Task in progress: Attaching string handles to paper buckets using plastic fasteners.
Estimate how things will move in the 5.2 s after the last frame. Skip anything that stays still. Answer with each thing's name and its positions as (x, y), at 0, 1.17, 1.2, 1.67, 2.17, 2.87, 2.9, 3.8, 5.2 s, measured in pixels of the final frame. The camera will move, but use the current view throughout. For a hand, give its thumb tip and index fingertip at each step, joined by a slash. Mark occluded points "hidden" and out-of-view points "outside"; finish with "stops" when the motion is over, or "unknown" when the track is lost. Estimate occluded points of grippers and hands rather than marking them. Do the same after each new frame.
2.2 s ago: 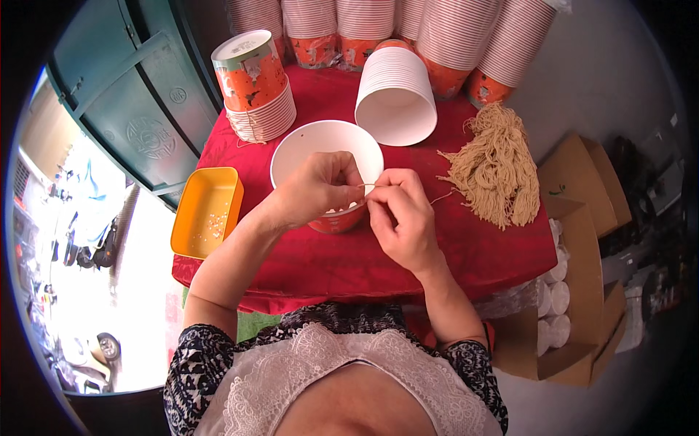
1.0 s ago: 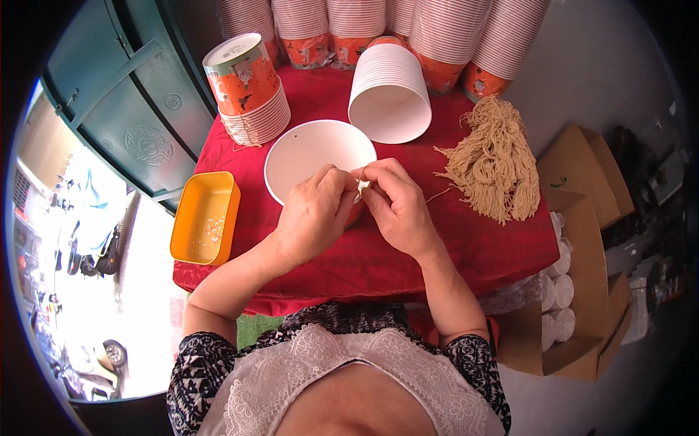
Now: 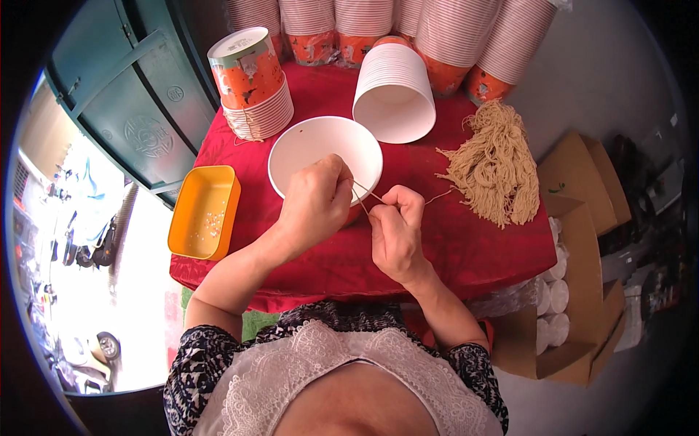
orange Halloween paper bucket: (325, 168) (325, 166) (325, 167) (332, 166) (333, 165) (331, 165) (333, 165) (361, 170) (330, 176)
tan string handle: (390, 206) (391, 207) (391, 207) (391, 209) (392, 210) (385, 225) (385, 226) (402, 207) (405, 172)
left hand: (343, 181)/(343, 182) (347, 198)/(346, 192) (347, 197)/(346, 191) (345, 187)/(346, 181) (346, 196)/(347, 194) (334, 185)/(331, 184) (331, 182)/(328, 182) (276, 159)/(287, 152) (351, 224)/(334, 217)
right hand: (375, 214)/(373, 213) (363, 194)/(367, 192) (363, 195)/(367, 193) (361, 202)/(358, 203) (365, 201)/(364, 197) (396, 228)/(389, 222) (397, 228)/(390, 224) (396, 215)/(394, 195) (480, 221)/(455, 198)

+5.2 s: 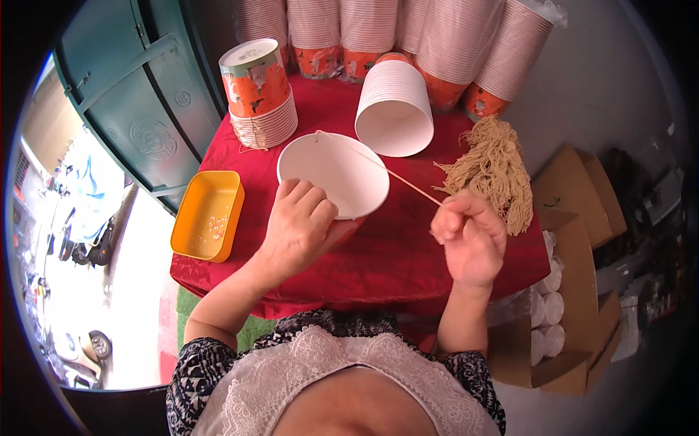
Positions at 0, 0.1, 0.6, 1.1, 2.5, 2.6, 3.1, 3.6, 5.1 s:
tan string handle: (402, 180) (396, 188) (398, 192) (390, 195) (380, 186) (380, 186) (381, 187) (380, 186) (376, 180)
left hand: (350, 230)/(335, 221) (347, 227)/(334, 221) (380, 274)/(374, 246) (360, 253)/(367, 246) (311, 203)/(309, 199) (310, 204)/(309, 199) (316, 208)/(317, 200) (343, 223)/(354, 216) (355, 207)/(344, 212)
right hand: (472, 225)/(448, 203) (474, 239)/(440, 214) (470, 217)/(448, 205) (411, 226)/(405, 212) (368, 245)/(376, 250) (368, 245)/(375, 250) (366, 235)/(373, 244) (361, 235)/(368, 240) (357, 223)/(367, 212)

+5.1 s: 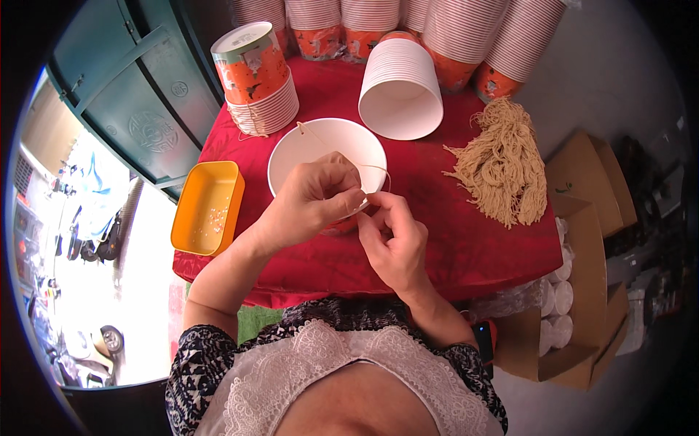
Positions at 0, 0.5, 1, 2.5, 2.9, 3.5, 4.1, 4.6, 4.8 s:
tan string handle: (382, 169) (381, 168) (383, 168) (374, 153) (379, 155) (379, 155) (375, 164) (375, 165) (373, 174)
left hand: (359, 198)/(348, 204) (362, 205)/(364, 203) (357, 197)/(357, 195) (365, 198)/(361, 199) (362, 196)/(359, 195) (360, 209)/(357, 202) (355, 199)/(351, 192) stops
right hand: (362, 215)/(373, 203) (371, 199)/(372, 203) (372, 199)/(373, 192) (387, 195)/(380, 182) (378, 194)/(383, 192) (377, 188)/(376, 183) (376, 190)/(367, 174) (370, 198)/(372, 194) (367, 203)/(374, 199)

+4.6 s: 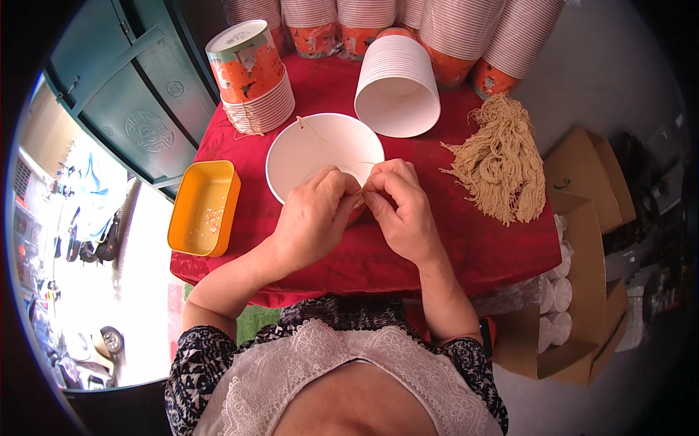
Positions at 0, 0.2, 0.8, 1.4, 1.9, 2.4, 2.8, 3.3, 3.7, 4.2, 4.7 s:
orange Halloween paper bucket: (325, 167) (325, 167) (326, 167) (326, 166) (325, 167) (326, 167) (326, 167) (327, 167) (327, 167) (328, 169) (315, 144)
tan string handle: (370, 163) (368, 172) (360, 179) (354, 174) (350, 171) (352, 170) (351, 172) (363, 171) (371, 169) (367, 169) hidden
left hand: (355, 199)/(348, 192) (348, 196)/(344, 192) (342, 183)/(338, 183) (342, 205)/(338, 198) (344, 211)/(343, 205) (347, 200)/(348, 194) (344, 204)/(349, 198) (339, 208)/(339, 207) (329, 209)/(332, 211) (326, 217)/(330, 208) (285, 216)/(282, 199)
right hand: (366, 197)/(368, 192) (363, 202)/(370, 198) (367, 221)/(369, 220) (368, 198)/(372, 197) (362, 197)/(367, 196) (360, 205)/(360, 201) (365, 199)/(361, 203) (370, 212)/(374, 197) (372, 210)/(383, 214) (361, 218)/(369, 202) (382, 187)/(385, 185)

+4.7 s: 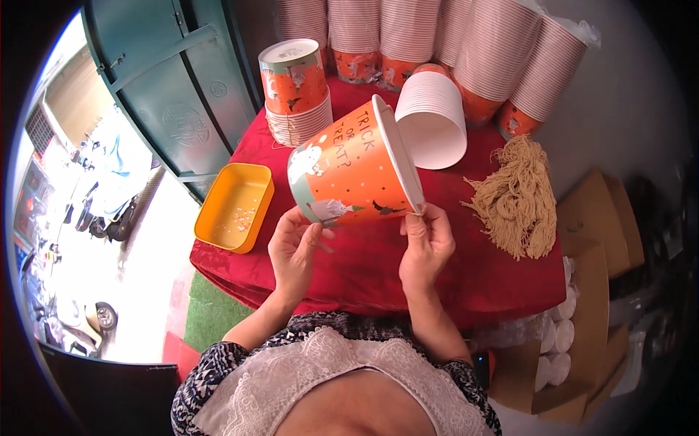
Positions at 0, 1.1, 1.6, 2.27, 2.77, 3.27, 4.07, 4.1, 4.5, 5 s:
orange Halloween paper bucket: (354, 163) (260, 43) (286, 54) (295, 72) (295, 74) (295, 75) stops
left hand: (317, 225)/(315, 209) (227, 41)/(224, 38) (263, 39)/(265, 36) (285, 54)/(284, 50) (287, 57)/(285, 54) (287, 59)/(285, 55) (286, 69)/(285, 65) (286, 69)/(284, 66) (297, 105)/(293, 73) (412, 233)/(409, 228)
right hand: (409, 210)/(411, 209) (405, 197)/(404, 190) (403, 200)/(400, 197) (405, 201)/(401, 199) (405, 201)/(401, 199) (405, 202)/(401, 199) (402, 203)/(399, 200) (401, 203)/(398, 199) (412, 204)/(413, 182) outside

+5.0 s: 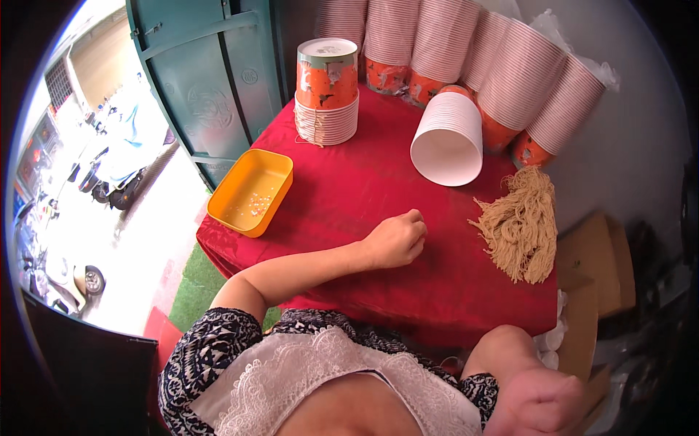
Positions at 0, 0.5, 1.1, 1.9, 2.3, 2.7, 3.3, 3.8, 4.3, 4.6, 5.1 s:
orange Halloween paper bucket: (446, 157) (446, 157) (446, 157) (446, 157) (445, 159) (421, 170) (435, 189) (420, 209) (410, 217) (403, 221) (384, 219)
left hand: (421, 243)/(419, 238) (414, 213)/(415, 210) (410, 211)/(412, 207) (413, 212)/(412, 210) (416, 213)/(414, 213) (398, 189)/(398, 186) (353, 138)/(360, 140) (367, 187)/(367, 162) (388, 245)/(398, 211) (359, 222)/(360, 171) (369, 261)/(395, 177)
right hand: outside outside (526, 412)/(539, 398) (464, 136)/(464, 130) (469, 135)/(467, 136) (460, 148)/(460, 141) (483, 189)/(487, 197) (469, 207)/(468, 211) (454, 206)/(456, 214) (452, 201)/(454, 206) (423, 180)/(430, 172)

